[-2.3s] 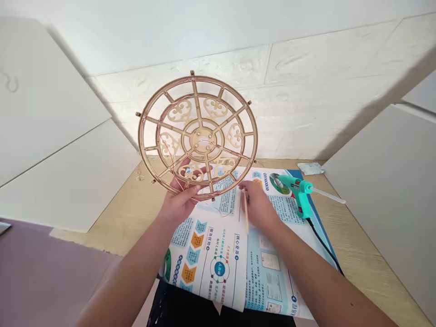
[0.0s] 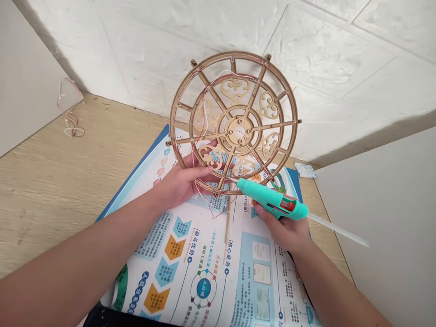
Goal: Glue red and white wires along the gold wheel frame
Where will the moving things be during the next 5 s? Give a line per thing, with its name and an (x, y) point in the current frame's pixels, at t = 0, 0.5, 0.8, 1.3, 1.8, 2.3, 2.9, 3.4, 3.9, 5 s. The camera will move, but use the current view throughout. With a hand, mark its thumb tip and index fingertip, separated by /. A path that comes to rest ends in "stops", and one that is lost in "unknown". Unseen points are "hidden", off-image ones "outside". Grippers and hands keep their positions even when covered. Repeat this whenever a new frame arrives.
gold wheel frame with red and white wires: (237, 128) (237, 129) (237, 129) (236, 128) (236, 129) (237, 129) (236, 128) (236, 128) (235, 128) (226, 122)
teal hot glue gun: (275, 201) (276, 201) (275, 201) (274, 200) (275, 200) (274, 199) (274, 200) (274, 200) (270, 203) (322, 200)
left hand: (216, 168)/(219, 142) (215, 169)/(223, 144) (215, 169)/(222, 145) (215, 169)/(220, 144) (216, 170)/(221, 144) (216, 171)/(220, 140) (216, 170)/(219, 140) (216, 170)/(218, 139) (218, 172)/(219, 141) (205, 167)/(212, 136)
right hand: (252, 205)/(253, 210) (252, 205)/(254, 211) (253, 206)/(255, 212) (252, 204)/(251, 208) (253, 205)/(250, 206) (252, 203)/(250, 207) (254, 203)/(251, 206) (253, 204)/(251, 207) (253, 205)/(260, 215) (302, 196)/(303, 195)

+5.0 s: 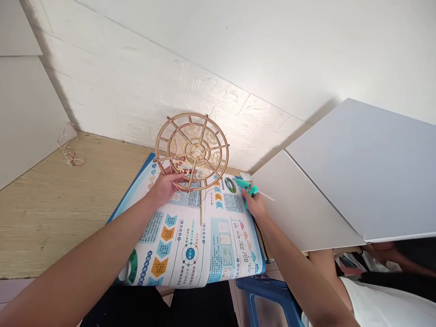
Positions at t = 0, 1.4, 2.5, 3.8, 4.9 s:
left hand: (186, 175)/(188, 159) (195, 170)/(192, 159) (201, 184)/(199, 169) (201, 188)/(203, 174) (198, 182)/(199, 163)
right hand: (241, 189)/(243, 189) (197, 184)/(191, 184) (201, 183)/(204, 183) (199, 184)/(204, 185) (200, 182)/(198, 184)

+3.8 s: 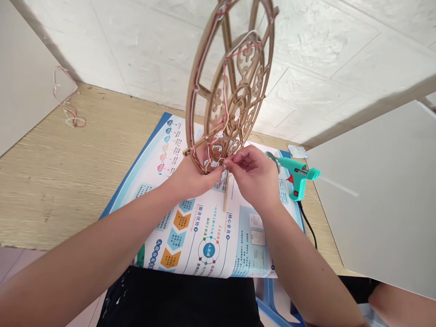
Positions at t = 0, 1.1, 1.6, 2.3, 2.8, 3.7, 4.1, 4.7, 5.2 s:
gold wheel frame with red and white wires: (233, 95) (226, 96) (228, 99) (227, 100) (223, 101) (191, 69) (222, 83) (227, 90) (229, 90)
thin wooden stick: (226, 191) (226, 191) (226, 191) (226, 191) (226, 191) (291, 182) (357, 174) (297, 192) (293, 190)
left hand: (229, 171)/(235, 147) (224, 161)/(230, 126) (222, 164)/(226, 134) (221, 164)/(225, 133) (221, 161)/(223, 129) (203, 136)/(191, 97) (219, 150)/(207, 109) (223, 153)/(221, 116) (223, 155)/(230, 122)
right hand: (227, 162)/(236, 165) (229, 160)/(225, 163) (227, 162)/(224, 164) (226, 163)/(222, 164) (232, 158)/(228, 158) (261, 189)/(254, 198) (301, 158)/(311, 162) (257, 181)/(261, 160) (255, 178)/(253, 160)

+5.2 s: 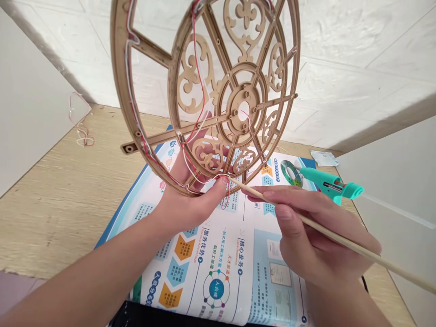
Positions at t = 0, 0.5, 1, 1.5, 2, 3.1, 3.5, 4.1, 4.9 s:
gold wheel frame with red and white wires: (228, 98) (228, 98) (229, 98) (232, 98) (236, 107) (233, 109) (232, 108) (230, 108) (235, 107)
thin wooden stick: (330, 234) (327, 232) (341, 232) (343, 235) (339, 245) (335, 238) (332, 239) (328, 236) (331, 242)
left hand: (226, 174)/(232, 136) (228, 176)/(242, 141) (229, 176)/(232, 134) (236, 174)/(221, 126) (234, 177)/(221, 136) (233, 174)/(218, 131) (233, 173)/(213, 127) (232, 173)/(216, 132) (233, 175)/(223, 130)
right hand: (269, 207)/(264, 190) (270, 206)/(272, 189) (275, 205)/(268, 193) (273, 206)/(269, 197) (272, 207)/(262, 201) (270, 208)/(265, 203) (269, 210)/(265, 203) (270, 207)/(264, 205) (269, 208)/(259, 207)

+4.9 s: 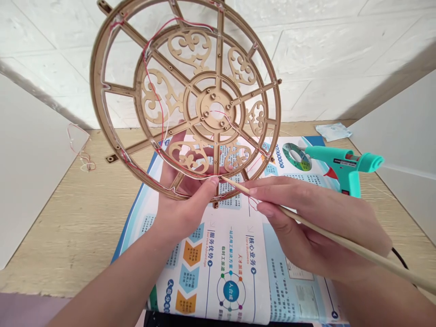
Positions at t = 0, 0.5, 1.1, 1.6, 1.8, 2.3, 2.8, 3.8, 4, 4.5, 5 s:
gold wheel frame with red and white wires: (202, 103) (208, 111) (205, 110) (204, 109) (203, 109) (202, 108) (200, 107) stops
thin wooden stick: (328, 234) (333, 220) (327, 225) (320, 224) (319, 223) (317, 226) (313, 223) (312, 224) (308, 223) (313, 215) (305, 214)
right hand: (259, 203)/(247, 203) (272, 199)/(261, 194) (264, 199)/(251, 195) (261, 200)/(247, 200) (261, 201)/(245, 199) (263, 203)/(245, 196) (260, 205)/(247, 192) (272, 211)/(252, 196) (270, 206)/(250, 199) (266, 201)/(248, 197) (268, 205)/(248, 188)

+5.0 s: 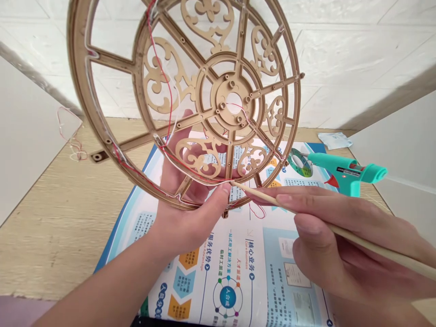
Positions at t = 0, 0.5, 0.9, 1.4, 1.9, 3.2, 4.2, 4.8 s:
gold wheel frame with red and white wires: (213, 98) (213, 100) (217, 103) (208, 98) (207, 99) (210, 101) (203, 98) (209, 100)
thin wooden stick: (332, 228) (329, 224) (330, 221) (334, 230) (334, 226) (334, 202) (365, 209) (350, 223)
left hand: (232, 179)/(224, 135) (234, 181)/(228, 125) (235, 185)/(229, 139) (233, 182)/(223, 134) (236, 182)/(222, 122) (238, 185)/(230, 154) (236, 176)/(219, 129) (237, 180)/(211, 130)
right hand: (282, 212)/(267, 193) (279, 210)/(270, 199) (276, 204)/(267, 195) (280, 212)/(292, 184) (285, 212)/(299, 189) (291, 182)/(280, 182) (301, 184)/(293, 176) (277, 200)/(278, 185)

